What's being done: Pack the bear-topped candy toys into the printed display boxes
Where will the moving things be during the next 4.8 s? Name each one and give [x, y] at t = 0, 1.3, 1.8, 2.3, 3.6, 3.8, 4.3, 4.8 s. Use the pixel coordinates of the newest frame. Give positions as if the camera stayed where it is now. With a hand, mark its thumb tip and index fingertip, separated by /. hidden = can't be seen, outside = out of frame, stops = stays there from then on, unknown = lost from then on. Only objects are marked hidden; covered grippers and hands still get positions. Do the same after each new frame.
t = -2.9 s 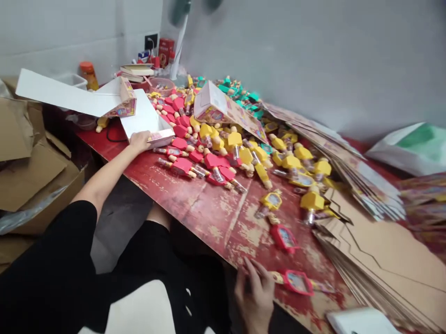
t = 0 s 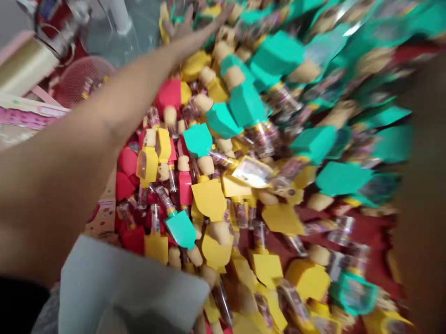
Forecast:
open display box with white lid: [129, 292] [129, 292] [129, 292] hidden [164, 325] [162, 318] [158, 316] [143, 328]

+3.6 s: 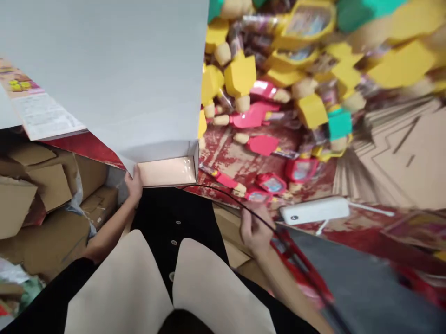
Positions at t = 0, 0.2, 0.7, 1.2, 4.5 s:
open display box with white lid: [153, 111] [154, 113] [149, 107] [139, 123] [175, 173]
black cable: [268, 225] [217, 241] stops
left hand: [136, 164]/[136, 165] [139, 160]/[137, 160] [132, 162]/[128, 155] [127, 166]/[129, 158] [147, 177]/[152, 164]

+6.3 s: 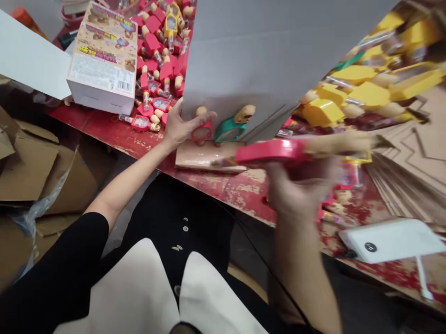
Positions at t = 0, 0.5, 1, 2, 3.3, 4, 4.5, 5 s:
open display box with white lid: [233, 88] [236, 84] [239, 80] [239, 80] [239, 80] [239, 80] [237, 77] [241, 57]
red bear-topped candy toy: [202, 130] [202, 123] [202, 116] stops
red bear-topped candy toy: [272, 152] [220, 142] [201, 131] stops
red bear-topped candy toy: hidden hidden hidden [304, 181] [198, 145] stops
teal bear-topped candy toy: hidden hidden hidden hidden hidden [398, 227] [226, 140] [224, 129]
right hand: [273, 161]/[301, 126] [213, 151]/[219, 139] unknown

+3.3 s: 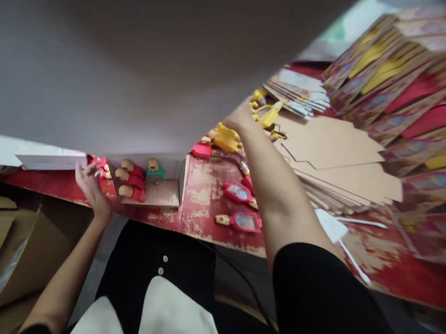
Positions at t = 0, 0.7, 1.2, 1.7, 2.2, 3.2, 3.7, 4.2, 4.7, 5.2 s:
open display box with white lid: [153, 135] [153, 135] [153, 142] [149, 131] [151, 142] [151, 151] [151, 149] [146, 140] stops
teal bear-topped candy toy: hidden [252, 249] [156, 188] [150, 181] [150, 181] [150, 181] [150, 181] [150, 181] [150, 181] hidden
teal bear-topped candy toy: hidden hidden hidden hidden [262, 161] [173, 188] [169, 190] [167, 184] stops
yellow bear-topped candy toy: hidden hidden hidden hidden hidden hidden hidden [223, 139] [252, 206] [207, 199]

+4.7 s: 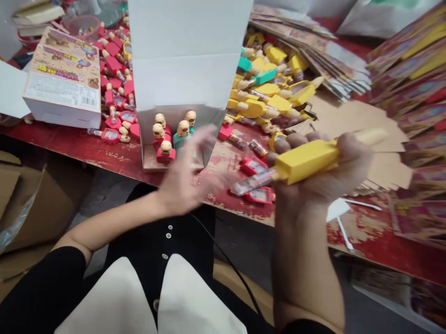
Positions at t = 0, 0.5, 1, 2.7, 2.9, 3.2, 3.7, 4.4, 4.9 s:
yellow bear-topped candy toy: [307, 160] [272, 143] [205, 134] [213, 112] stops
right hand: [332, 137]/[310, 146] [246, 161]/[272, 141] [208, 142]/[214, 129] unknown

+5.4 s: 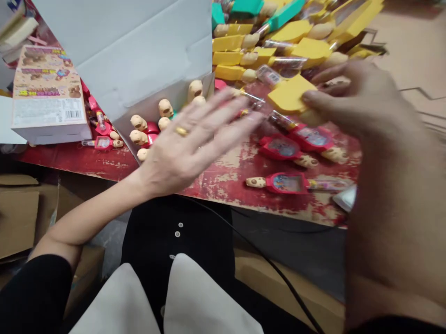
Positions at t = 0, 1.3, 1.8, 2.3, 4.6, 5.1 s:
open display box with white lid: [146, 74] [146, 74] [146, 74] [146, 74] [122, 83] [134, 65]
yellow bear-topped candy toy: [293, 95] hidden hidden [194, 145] stops
left hand: [231, 151]/[258, 114] [190, 180]/[203, 165] [173, 160]/[125, 132] [118, 162]/[92, 131] [118, 129]/[132, 127] [120, 117]/[125, 116]

